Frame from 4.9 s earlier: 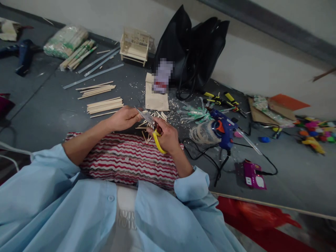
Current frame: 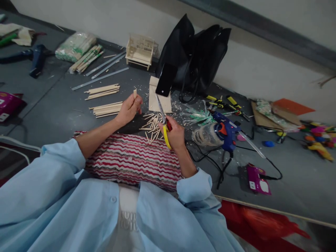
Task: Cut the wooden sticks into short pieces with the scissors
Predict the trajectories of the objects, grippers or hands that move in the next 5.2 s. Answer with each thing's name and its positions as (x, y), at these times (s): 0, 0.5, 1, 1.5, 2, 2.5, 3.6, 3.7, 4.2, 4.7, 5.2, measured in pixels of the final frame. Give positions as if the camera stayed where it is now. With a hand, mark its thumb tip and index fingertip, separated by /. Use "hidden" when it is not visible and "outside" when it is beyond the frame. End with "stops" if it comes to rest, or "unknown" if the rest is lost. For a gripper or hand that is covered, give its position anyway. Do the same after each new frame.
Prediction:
yellow and red handled scissors: (164, 122) (165, 122) (160, 126) (160, 125) (161, 126) (161, 125) (159, 126) (159, 126) (159, 127) (157, 128) (167, 125)
small bunch of wooden sticks: (136, 101) (138, 104) (144, 114) (144, 115) (144, 115) (146, 113) (143, 113) (143, 113) (142, 115) (140, 114) (140, 110)
left hand: (142, 96)/(141, 102) (147, 103)/(143, 108) (149, 114)/(149, 115) (149, 115)/(149, 115) (149, 116)/(147, 117) (150, 114)/(151, 111) (149, 113)/(148, 115) (149, 113)/(147, 115) (152, 116)/(144, 121) (150, 117)/(144, 121) (149, 113)/(144, 116)
right hand: (159, 122)/(161, 117) (158, 122)/(162, 114) (156, 126)/(158, 114) (155, 126)/(159, 114) (158, 127)/(158, 116) (159, 127)/(159, 117) (158, 134)/(156, 122) (158, 134)/(156, 122) (158, 134)/(156, 119) (157, 135)/(154, 124) (164, 128)/(163, 119)

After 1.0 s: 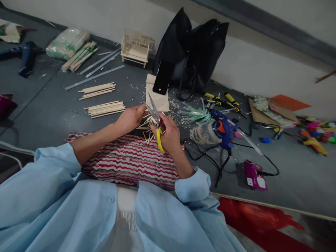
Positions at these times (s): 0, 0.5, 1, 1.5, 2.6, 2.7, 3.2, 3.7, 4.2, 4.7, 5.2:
yellow and red handled scissors: (158, 125) (158, 124) (158, 125) (159, 124) (157, 125) (157, 125) (157, 126) (155, 127) (165, 124) (157, 125) (161, 123)
small bunch of wooden sticks: (141, 113) (141, 114) (142, 114) (143, 112) (140, 112) (140, 112) (139, 114) (137, 114) (137, 109) (137, 110) (123, 94)
left hand: (146, 113)/(146, 114) (147, 114)/(147, 114) (147, 115)/(145, 116) (147, 113)/(148, 110) (146, 112)/(145, 114) (146, 112)/(144, 114) (149, 115)/(141, 120) (147, 116)/(141, 120) (146, 112)/(141, 115) (147, 114)/(144, 115) (127, 94)/(127, 94)
right hand: (153, 125)/(156, 113) (153, 125)/(156, 113) (156, 126)/(155, 115) (157, 126)/(157, 115) (156, 134)/(154, 121) (156, 133)/(154, 121) (156, 133)/(154, 118) (155, 134)/(152, 123) (161, 127)/(161, 117) (156, 131)/(154, 120) (157, 126)/(157, 121)

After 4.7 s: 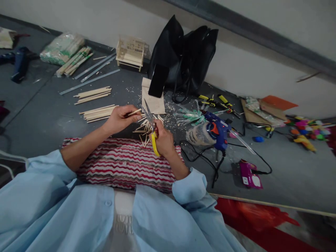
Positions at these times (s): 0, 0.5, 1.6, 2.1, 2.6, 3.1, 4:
small bunch of wooden sticks: (133, 113) (119, 98) hidden hidden hidden hidden hidden
small bunch of wooden sticks: hidden hidden (105, 100) (105, 98) (124, 99) stops
left hand: (143, 118)/(139, 118) (123, 98)/(122, 98) (104, 107)/(105, 109) (107, 100)/(107, 103) (130, 94)/(132, 95) (133, 97)/(133, 102) (132, 97)/(132, 102)

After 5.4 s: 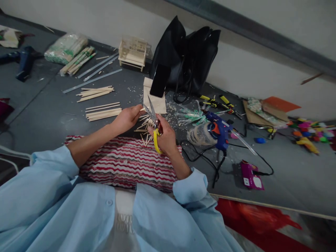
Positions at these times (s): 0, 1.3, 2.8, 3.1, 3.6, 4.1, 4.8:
left hand: (144, 111)/(142, 115) (144, 115)/(143, 117) (148, 113)/(148, 112) (147, 114)/(147, 113) (146, 115)/(146, 115) (143, 115)/(146, 116) (147, 117)/(146, 119)
right hand: (149, 127)/(154, 114) (149, 127)/(155, 114) (154, 129)/(159, 121) (152, 128)/(160, 122) (154, 133)/(153, 130) (152, 133)/(153, 127) (153, 133)/(153, 130)

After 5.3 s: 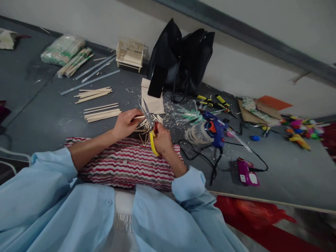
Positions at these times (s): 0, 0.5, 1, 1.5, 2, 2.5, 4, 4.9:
yellow and red handled scissors: (152, 128) (160, 122) (156, 124) (155, 124) (153, 126) stops
small bunch of wooden sticks: (137, 118) (138, 113) (134, 106) (127, 102) (126, 102) (108, 85) hidden hidden
small bunch of wooden sticks: hidden hidden hidden hidden hidden hidden (108, 98) (127, 101)
left hand: (144, 116)/(144, 117) (144, 114)/(145, 113) (138, 107)/(142, 109) (132, 103)/(135, 102) (130, 102)/(131, 102) (112, 88)/(113, 84) (109, 102)/(109, 99) (133, 98)/(133, 102)
right hand: (152, 133)/(152, 131) (157, 126)/(157, 126) (154, 129)/(154, 126) (155, 129)/(154, 127) (152, 130)/(152, 125) stops

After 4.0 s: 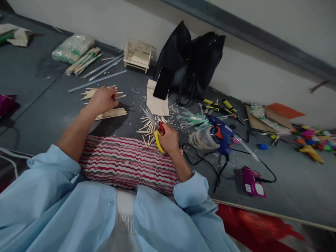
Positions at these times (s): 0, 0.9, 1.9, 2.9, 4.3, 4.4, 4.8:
small bunch of wooden sticks: (114, 98) (132, 101) (131, 102) (135, 103) (143, 115) stops
left hand: (115, 102)/(115, 99) (139, 99)/(139, 103) (136, 99)/(136, 105) (141, 102)/(140, 108) (145, 117)/(146, 119) stops

